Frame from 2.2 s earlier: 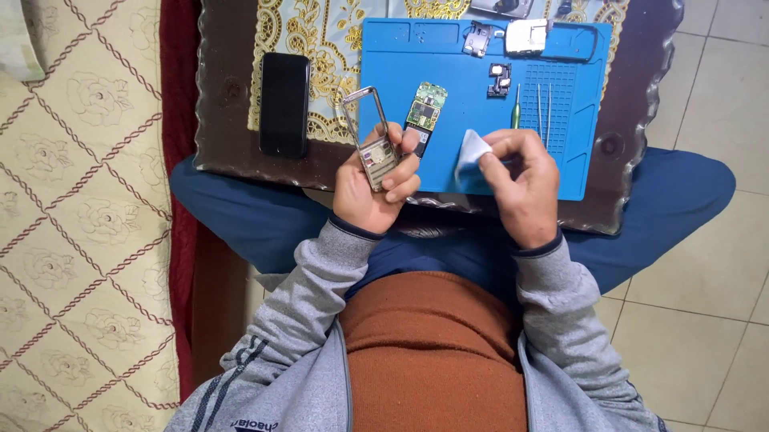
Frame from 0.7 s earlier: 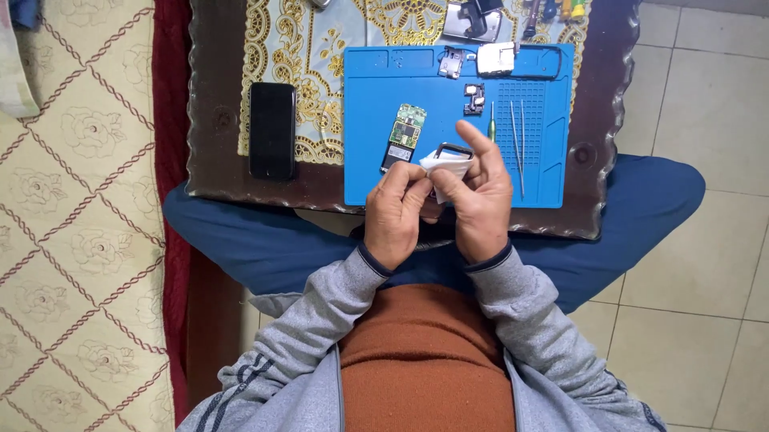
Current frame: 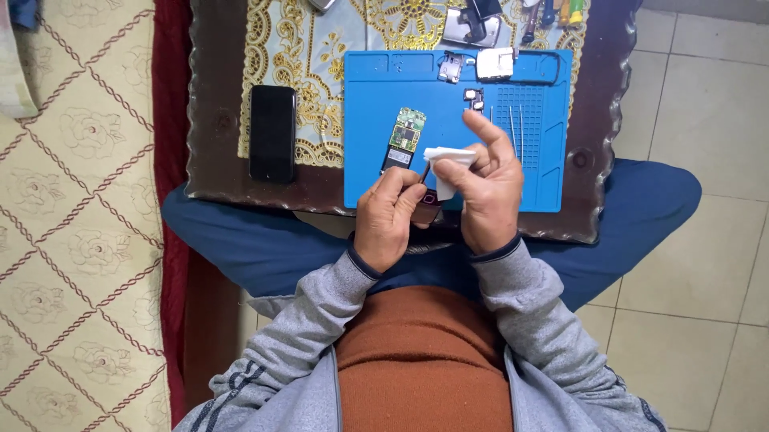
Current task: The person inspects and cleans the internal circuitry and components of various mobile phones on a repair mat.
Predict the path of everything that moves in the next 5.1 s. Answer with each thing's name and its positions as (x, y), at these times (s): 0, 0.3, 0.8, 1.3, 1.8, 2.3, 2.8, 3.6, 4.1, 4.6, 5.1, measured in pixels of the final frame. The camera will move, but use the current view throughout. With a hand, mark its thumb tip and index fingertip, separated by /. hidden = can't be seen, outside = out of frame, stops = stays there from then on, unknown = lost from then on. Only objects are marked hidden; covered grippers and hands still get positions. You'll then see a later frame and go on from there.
phone front housing with keypad: (434, 186) (434, 182) (433, 180) (436, 168) (438, 153) (440, 153) (440, 152) (440, 153) (436, 160) (435, 157) (407, 146)
white cleaning cloth: (449, 166) (443, 168) (444, 167) (447, 158) (446, 141) (445, 146) (455, 143) (459, 135) (450, 136) (443, 149) (434, 110)
left hand: (414, 181)/(417, 192) (418, 178)/(422, 189) (410, 175)/(415, 186) (418, 161)/(422, 170) (421, 162)/(422, 161) (423, 159)/(426, 159) (423, 160)/(427, 164) (426, 161)/(426, 166) (421, 162)/(425, 166) (419, 162)/(422, 164) (397, 154)/(398, 153)
right hand: (429, 165)/(468, 113) (425, 168)/(462, 115) (427, 168)/(463, 116) (424, 167)/(460, 107) (425, 146)/(459, 90) (429, 143)/(442, 144) (433, 140)/(465, 108) (446, 131)/(472, 143) (424, 148)/(434, 149) (418, 157)/(428, 153) (493, 82)/(467, 93)

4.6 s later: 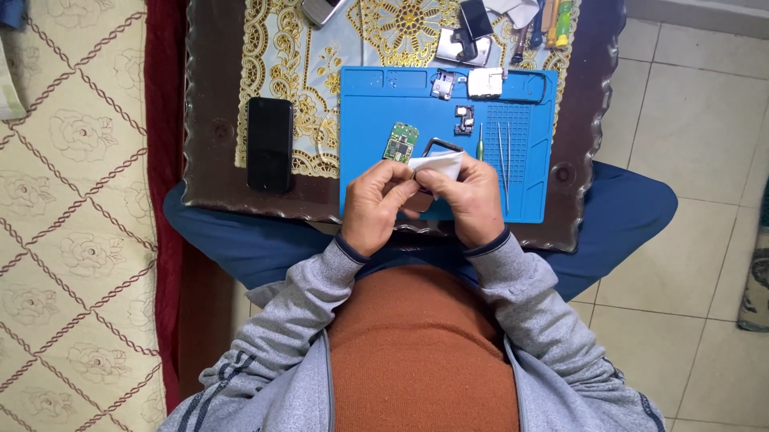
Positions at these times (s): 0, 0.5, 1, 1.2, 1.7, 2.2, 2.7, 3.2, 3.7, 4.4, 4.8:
phone front housing with keypad: (430, 175) (404, 163) (365, 117) (365, 113) (371, 114) (393, 127) (394, 128) (393, 128) (348, 133) (373, 121) (372, 123)
white cleaning cloth: (437, 167) (430, 131) (395, 103) (395, 103) (395, 103) (395, 103) (395, 103) (395, 103) (387, 105) (445, 30) (445, 30)
silver Nokia phone: (321, 10) (321, 10) (321, 10) (321, 10) (321, 10) (321, 10) (321, 10) (321, 10) (321, 10) (321, 10) outside
left hand: (415, 180)/(418, 182) (394, 171)/(395, 170) (352, 125)/(353, 120) (355, 125)/(355, 123) (359, 127)/(361, 127) (380, 138)/(382, 139) (380, 139)/(382, 138) (379, 141)/(382, 140) (335, 140)/(339, 139) (362, 118)/(355, 108) (337, 10)/outside
right hand: (415, 176)/(424, 172) (486, 110)/(461, 117) (474, 140)/(470, 133) (450, 143)/(446, 135) (425, 154)/(420, 148) (412, 163)/(411, 165) (413, 164)/(413, 166) (413, 164)/(413, 168) (401, 101)/(403, 74) (465, 44)/(474, 29) (469, 185)/(462, 181)

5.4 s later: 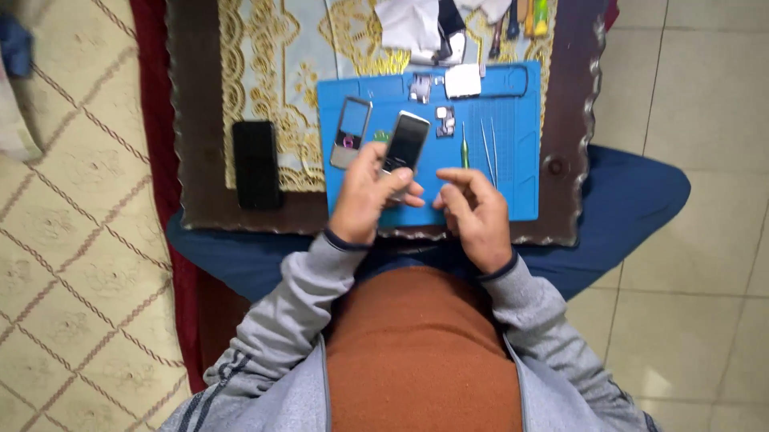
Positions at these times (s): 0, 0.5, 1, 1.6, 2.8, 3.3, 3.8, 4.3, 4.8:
silver Nokia phone: (402, 154) (416, 187) (414, 187) (411, 190) (408, 197) (392, 206) (286, 204) (298, 207) (375, 203)
green phone circuit board: (381, 140) (381, 140) (381, 140) (381, 140) (381, 140) (381, 140) (376, 168) (383, 142) (384, 138)
left hand: (410, 170)/(404, 156) (426, 199)/(420, 183) (424, 201)/(420, 182) (422, 200)/(421, 184) (428, 198)/(433, 181) (414, 212)/(416, 191) (339, 182)/(324, 181) (348, 190)/(347, 182) (395, 192)/(414, 171)
right hand: (447, 187)/(439, 174) (440, 196)/(434, 184) (435, 199)/(431, 185) (431, 199)/(428, 185) (435, 197)/(440, 184) (437, 199)/(438, 187) (377, 201)/(380, 172) (392, 175)/(388, 155) (476, 180)/(502, 153)

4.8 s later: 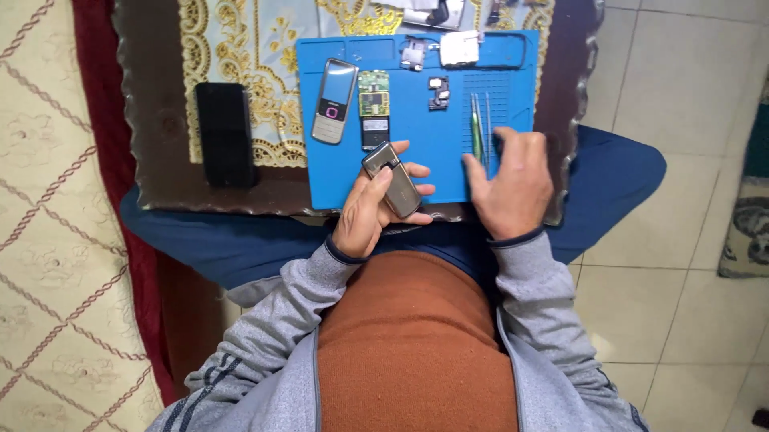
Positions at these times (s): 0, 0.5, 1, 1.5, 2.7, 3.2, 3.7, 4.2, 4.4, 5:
silver Nokia phone: (392, 180) (401, 179) (407, 172) (407, 172) (411, 177) (405, 173) (397, 172) (395, 170) (399, 170) (407, 155)
green screwdriver and tweezers: (481, 130) (494, 121) (492, 117) (493, 106) (549, 52) (547, 70) stops
left hand: (387, 169)/(406, 147) (396, 169)/(414, 147) (412, 172)/(421, 149) (412, 171)/(423, 150) (417, 172)/(428, 155) (407, 171)/(418, 142) (395, 168)/(408, 146) (396, 170)/(401, 137) (400, 175)/(402, 139) (412, 166)/(415, 137)
right hand: (468, 158)/(496, 130) (489, 148)/(502, 129) (489, 150)/(502, 119) (496, 156)/(508, 121) (548, 71)/(566, 40) (572, 74)/(575, 50) (591, 82)/(588, 60) (428, 189)/(440, 159) (398, 197)/(415, 155) (404, 179)/(412, 142)

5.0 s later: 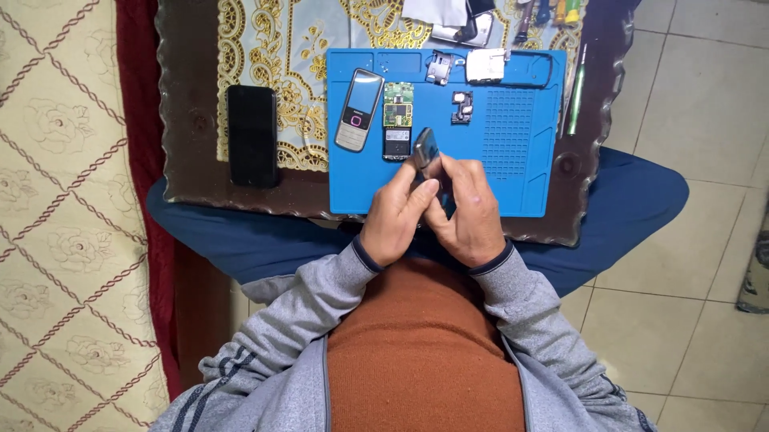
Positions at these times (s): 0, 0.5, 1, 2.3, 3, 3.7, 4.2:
silver Nokia phone: (429, 168) (437, 164) (438, 164) (417, 182) (416, 176) (417, 171) (411, 172)
silver battery cover: hidden hidden hidden (431, 194) (433, 187) (500, 153) (498, 137)
left hand: (434, 179)/(438, 152) (434, 171)/(424, 140) (435, 172)/(424, 142) (434, 179)/(429, 162) (398, 158)/(418, 143) (421, 167)/(424, 141) (391, 158)/(431, 141)
right hand: (424, 191)/(435, 156) (452, 175)/(428, 165) (452, 176)/(429, 168) (425, 200)/(434, 176) (427, 206)/(444, 175) (520, 157)/(521, 148) (516, 152)/(521, 137)

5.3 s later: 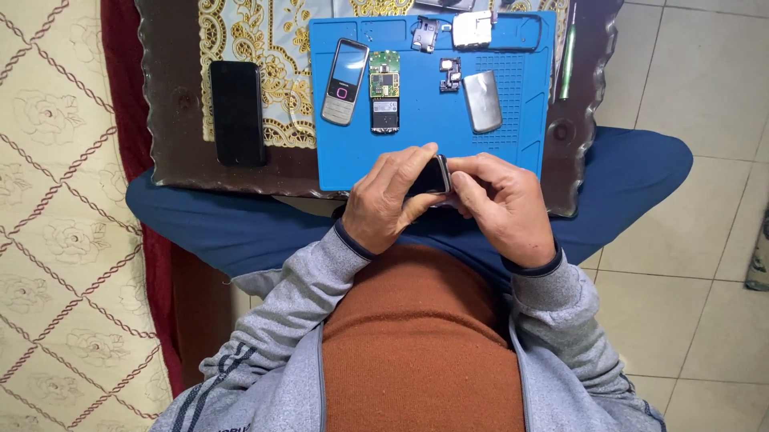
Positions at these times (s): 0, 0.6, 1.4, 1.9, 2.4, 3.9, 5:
silver Nokia phone: (430, 176) (436, 178) (436, 179) (436, 181) (438, 185) (412, 150) (427, 154)
small black phone end cap: (442, 173) (446, 177) (447, 178) (448, 179) (451, 184) (513, 100) (506, 95)
left hand: (442, 198)/(435, 146) (439, 192)/(442, 149) (440, 190)/(444, 151) (437, 188)/(445, 153) (438, 195)/(447, 156) (401, 141)/(423, 136) (414, 146)/(425, 139)
right hand: (456, 175)/(439, 165) (458, 179)/(444, 170) (459, 178)/(441, 167) (457, 174)/(443, 173) (462, 178)/(447, 179) (536, 96)/(533, 97) (406, 192)/(444, 137)

